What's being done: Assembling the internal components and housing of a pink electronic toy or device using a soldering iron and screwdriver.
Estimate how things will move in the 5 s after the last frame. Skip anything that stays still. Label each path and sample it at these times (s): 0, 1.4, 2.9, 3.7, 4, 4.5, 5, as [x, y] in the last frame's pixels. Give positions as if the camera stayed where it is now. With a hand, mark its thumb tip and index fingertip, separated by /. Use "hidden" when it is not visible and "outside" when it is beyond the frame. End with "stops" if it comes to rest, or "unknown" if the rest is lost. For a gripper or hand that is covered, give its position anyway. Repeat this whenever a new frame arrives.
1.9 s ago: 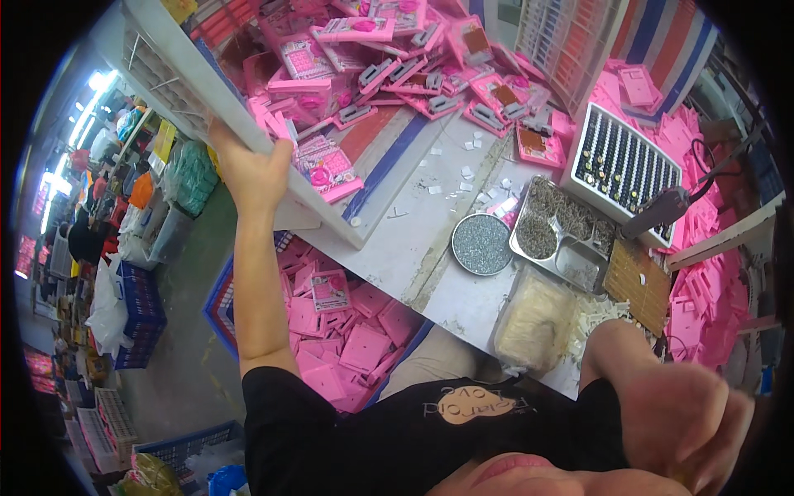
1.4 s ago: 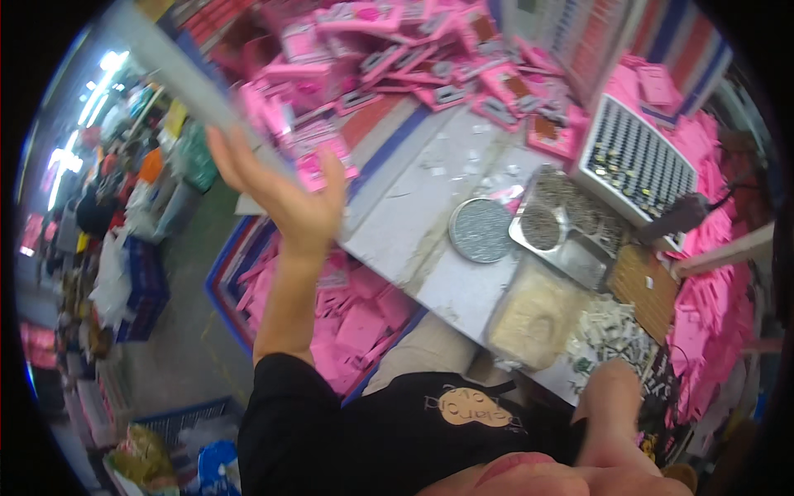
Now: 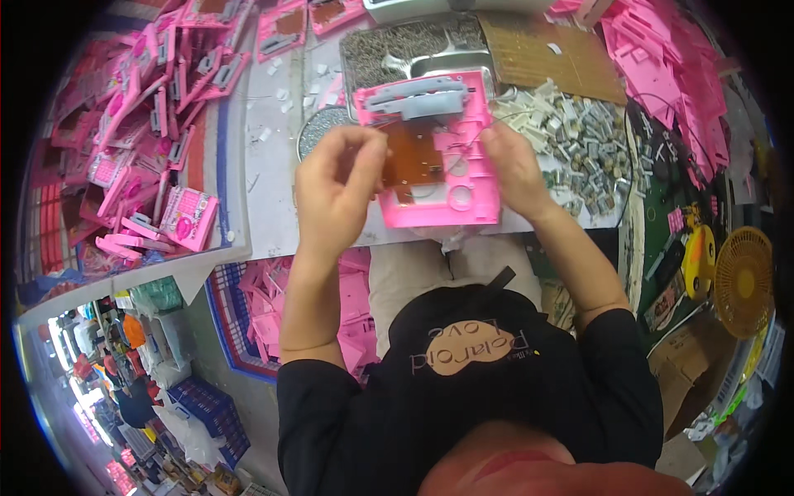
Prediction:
pink toy housing with circuit board: [428, 151] [443, 167] stops
left hand: [384, 143]/[383, 146] [463, 221]/[465, 212] [457, 231]/[466, 220] [447, 205]/[457, 189] [446, 172]/[451, 157] [443, 180]/[446, 169] [447, 181]/[454, 166]
right hand: [467, 146]/[459, 135] [493, 210]/[490, 193] [496, 221]/[491, 211] [472, 159]/[474, 149] [459, 165]/[461, 155] [461, 159]/[463, 152] [464, 158]/[462, 149]

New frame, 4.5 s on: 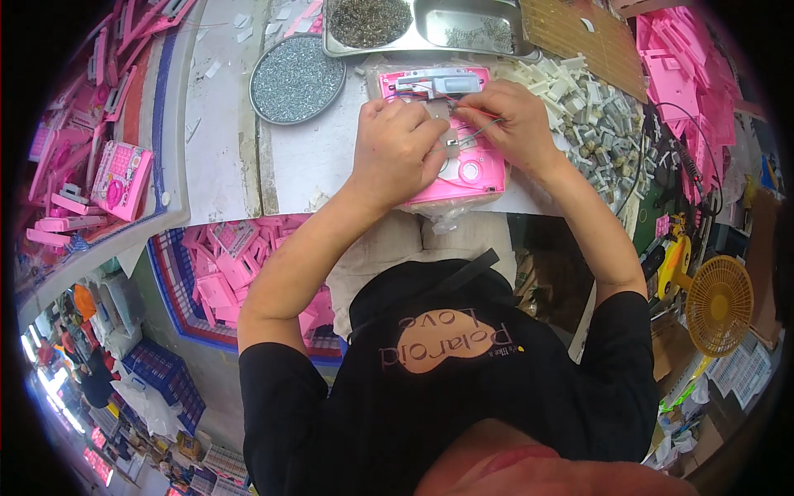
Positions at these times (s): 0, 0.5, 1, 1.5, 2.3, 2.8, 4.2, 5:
left hand: [437, 140]/[443, 128] [442, 142]/[454, 125] [436, 142]/[448, 127] [449, 146]/[458, 122] [433, 144]/[450, 125] [437, 146]/[449, 129] [429, 144]/[454, 123] [390, 214]/[385, 213]
right hand: [462, 118]/[466, 110] [467, 118]/[467, 107] [472, 124]/[467, 112] [497, 129]/[478, 108] [494, 126]/[490, 113] [471, 124]/[470, 113] [552, 154]/[539, 140] [414, 213]/[411, 178]

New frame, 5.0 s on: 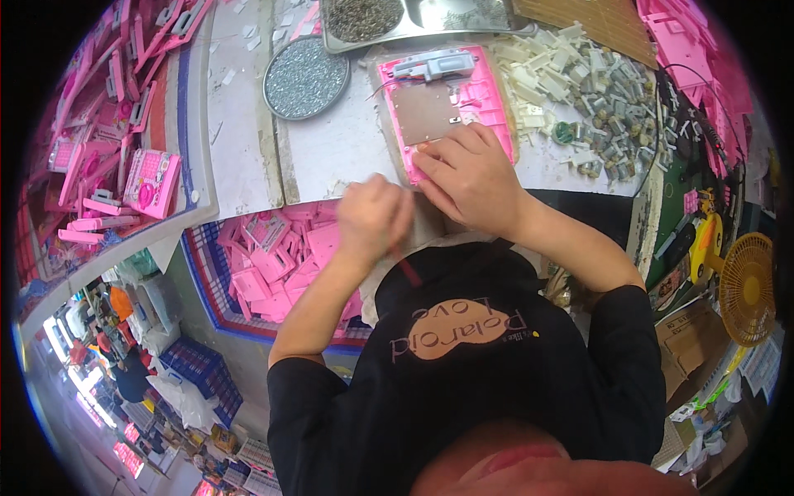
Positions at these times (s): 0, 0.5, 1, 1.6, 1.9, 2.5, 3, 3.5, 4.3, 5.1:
smartphone: hidden [687, 290] [669, 281] [671, 282] hidden hidden hidden hidden hidden hidden
left hand: [406, 196]/[401, 196] [408, 177]/[403, 171] [399, 174]/[400, 168] [398, 171]/[397, 167] [400, 179]/[401, 167] [405, 195]/[408, 174] [417, 190]/[417, 178] [422, 186]/[421, 176] [422, 186]/[418, 175] [474, 165]/[473, 151]
right hand: [427, 192]/[420, 158] [497, 194]/[504, 164] [656, 273]/[681, 290] [652, 281]/[682, 287] [659, 237]/[672, 224] [543, 141]/[545, 131] outside outside [471, 162]/[487, 135] [543, 102]/[548, 83]

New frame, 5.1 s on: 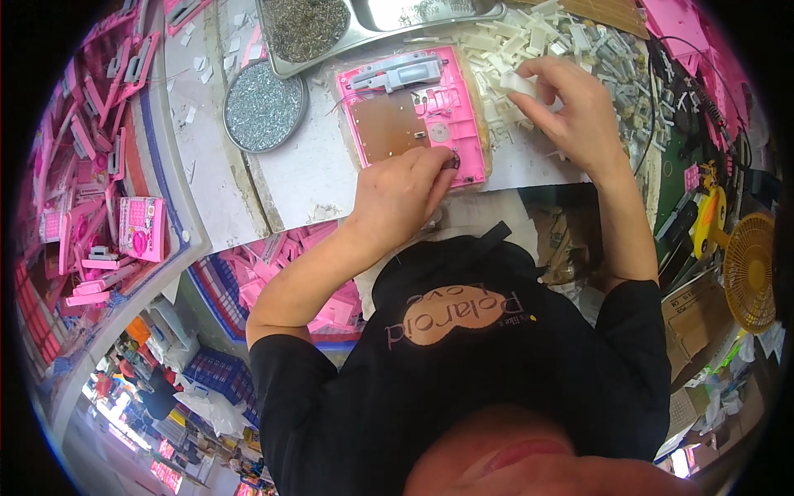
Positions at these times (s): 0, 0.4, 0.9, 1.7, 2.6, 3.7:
white plastic latch: [519, 84] [531, 99] [523, 107] [544, 115] [488, 9] outside
left hand: [451, 173]/[448, 159] [451, 167]/[442, 159] [449, 168]/[443, 158] [376, 21]/[369, 14] outside outside
right hand: [519, 96]/[524, 73] [530, 114]/[538, 88] [521, 121]/[528, 96] [538, 127]/[544, 105] [470, 18]/[481, 24] outside

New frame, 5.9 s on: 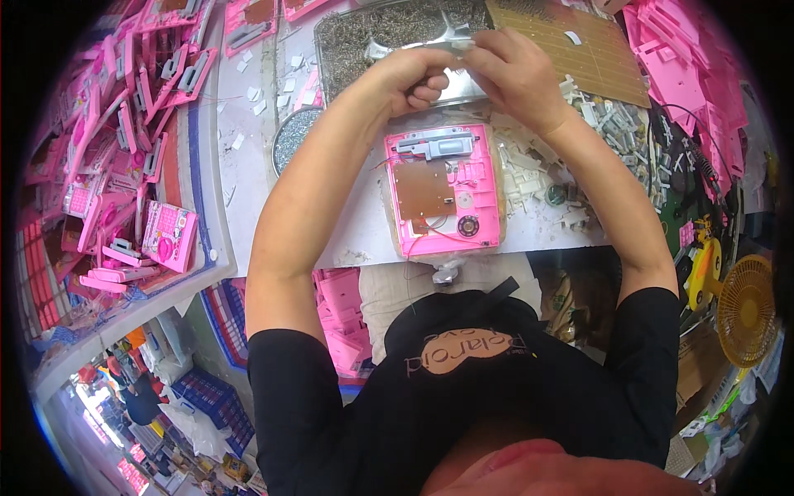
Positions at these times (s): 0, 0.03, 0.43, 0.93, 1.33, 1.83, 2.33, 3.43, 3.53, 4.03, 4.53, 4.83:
white plastic latch: [462, 45] [464, 42] [503, 65] [512, 209] [483, 252] [541, 253] [571, 230] [475, 200] [476, 201] [481, 196] stops
small metal spring: hidden hidden hidden [474, 203] [467, 252] [519, 264] [558, 224] hidden hidden hidden hidden hidden
left hand: [457, 60]/[449, 69] [457, 63]/[450, 71] [453, 67]/[434, 72] [468, 200]/[479, 192] [453, 256]/[460, 250] [483, 209]/[474, 210] [480, 187]/[472, 179] [451, 185]/[446, 183] [453, 186]/[448, 183] [441, 200]/[443, 188] [546, 206]/[529, 210] [550, 204]/[538, 209]
right hand: [475, 68]/[468, 54] [475, 67]/[468, 52] [493, 79]/[499, 63] [516, 220]/[505, 191] [504, 272]/[487, 257] [548, 266]/[528, 243] [583, 239]/[560, 206] [495, 207]/[489, 194] [493, 207]/[490, 194] [585, 169]/[600, 150] [548, 215]/[562, 178] [560, 203]/[566, 178]

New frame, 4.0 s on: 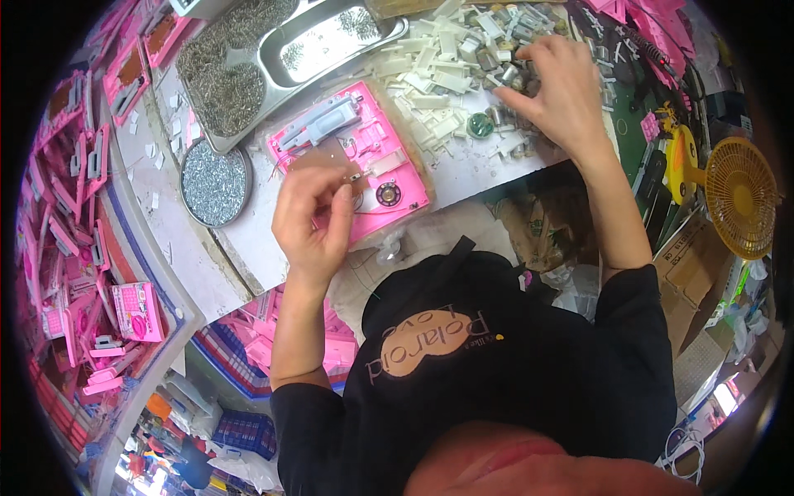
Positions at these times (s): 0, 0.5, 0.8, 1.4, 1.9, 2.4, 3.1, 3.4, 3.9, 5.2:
small grey motor: hidden [466, 124] [465, 112] [547, 134] [520, 143] [521, 144] [522, 150] [525, 125] [483, 120] [414, 198]
left hand: [345, 183]/[339, 170] [462, 144]/[445, 156] [464, 140]/[454, 151] [430, 32]/[423, 22] outside outside outside outside [400, 189]/[404, 170] [405, 213]/[396, 208]
right hand: [504, 85]/[514, 60] [468, 153]/[470, 106] [479, 135]/[477, 103] [573, 137]/[568, 134] [542, 152]/[542, 141] [543, 153]/[541, 143] [545, 163]/[544, 151] [529, 143]/[534, 121] [495, 128]/[478, 106] [421, 208]/[402, 170]

